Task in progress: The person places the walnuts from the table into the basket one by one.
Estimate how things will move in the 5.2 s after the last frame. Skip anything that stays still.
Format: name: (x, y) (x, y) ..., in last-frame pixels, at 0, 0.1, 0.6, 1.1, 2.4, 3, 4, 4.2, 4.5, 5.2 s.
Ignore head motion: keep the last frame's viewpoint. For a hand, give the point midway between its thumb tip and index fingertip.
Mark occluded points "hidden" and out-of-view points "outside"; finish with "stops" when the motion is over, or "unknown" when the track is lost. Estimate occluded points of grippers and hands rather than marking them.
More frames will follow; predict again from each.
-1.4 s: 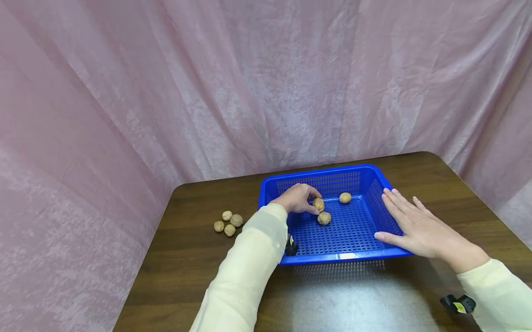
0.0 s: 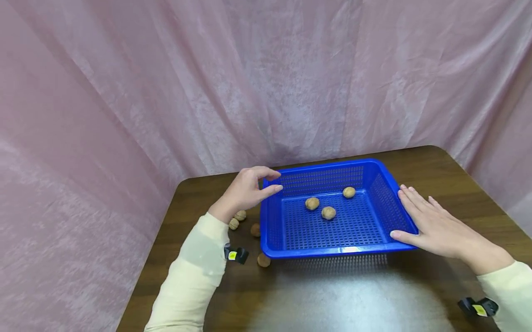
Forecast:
golden tan walnut: (263, 260) (263, 260) (263, 260) (263, 260) (260, 255) (244, 230) (282, 182) (294, 175) (308, 171) (316, 185)
left hand: (279, 183) (266, 191) (249, 228) (259, 246) (261, 255) (247, 230) (284, 183) (295, 176) (307, 171) (315, 185)

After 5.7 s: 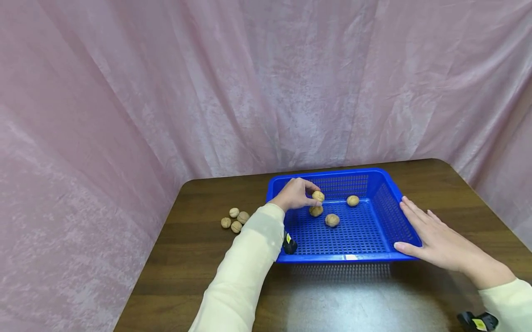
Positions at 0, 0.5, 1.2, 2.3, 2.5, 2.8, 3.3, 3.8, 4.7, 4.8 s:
golden tan walnut: (318, 197) (317, 200) (356, 215) stops
left hand: (318, 198) (317, 202) (316, 202) (303, 173) (281, 176) (255, 189) (249, 220) (255, 230) (262, 234) (261, 234)

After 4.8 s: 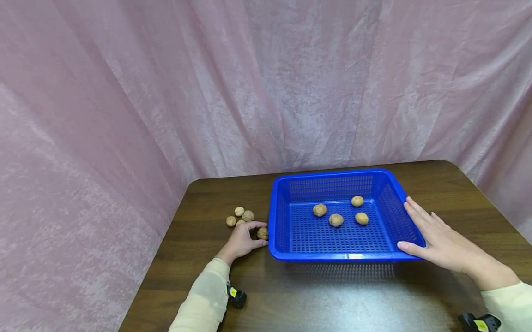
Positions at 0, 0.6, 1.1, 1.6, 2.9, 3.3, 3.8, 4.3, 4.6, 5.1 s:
dark brown walnut: (263, 233) (257, 230) (252, 217) (253, 196) (322, 176) (327, 184) (327, 197) (325, 202) (327, 203) (349, 207)
left hand: (266, 233) (260, 229) (257, 216) (256, 196) (325, 176) (330, 184) (329, 198) (327, 204) (326, 204) (329, 185)

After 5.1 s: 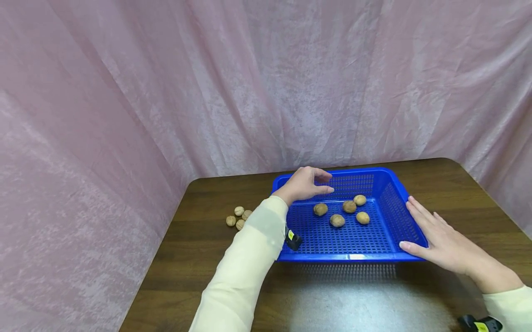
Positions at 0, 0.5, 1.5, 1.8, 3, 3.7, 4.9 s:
small pale walnut: (240, 224) (240, 224) (240, 224) (242, 224) (254, 217) (300, 192) (329, 193)
left hand: (330, 184) (276, 182) (239, 225) (242, 226) (255, 219) (301, 194) (328, 195)

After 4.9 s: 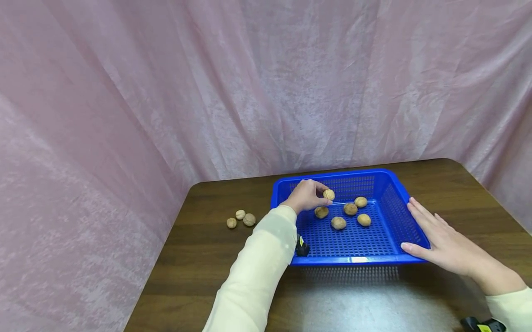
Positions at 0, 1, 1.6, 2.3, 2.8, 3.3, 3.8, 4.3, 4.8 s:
small pale walnut: (329, 195) (342, 214) stops
ridged tan walnut: (232, 223) (232, 223) (232, 223) (232, 223) (232, 223) (232, 223) (233, 223) (236, 217) (260, 208)
left hand: (328, 197) (328, 194) (301, 167) (234, 198) (230, 219) (233, 222) (233, 224) (237, 217) (262, 208)

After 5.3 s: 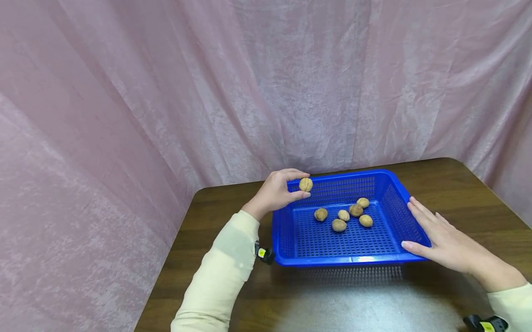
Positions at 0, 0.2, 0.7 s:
ridged tan walnut: (306, 184) (327, 182) (332, 188)
left hand: (307, 186) (328, 183) (333, 189)

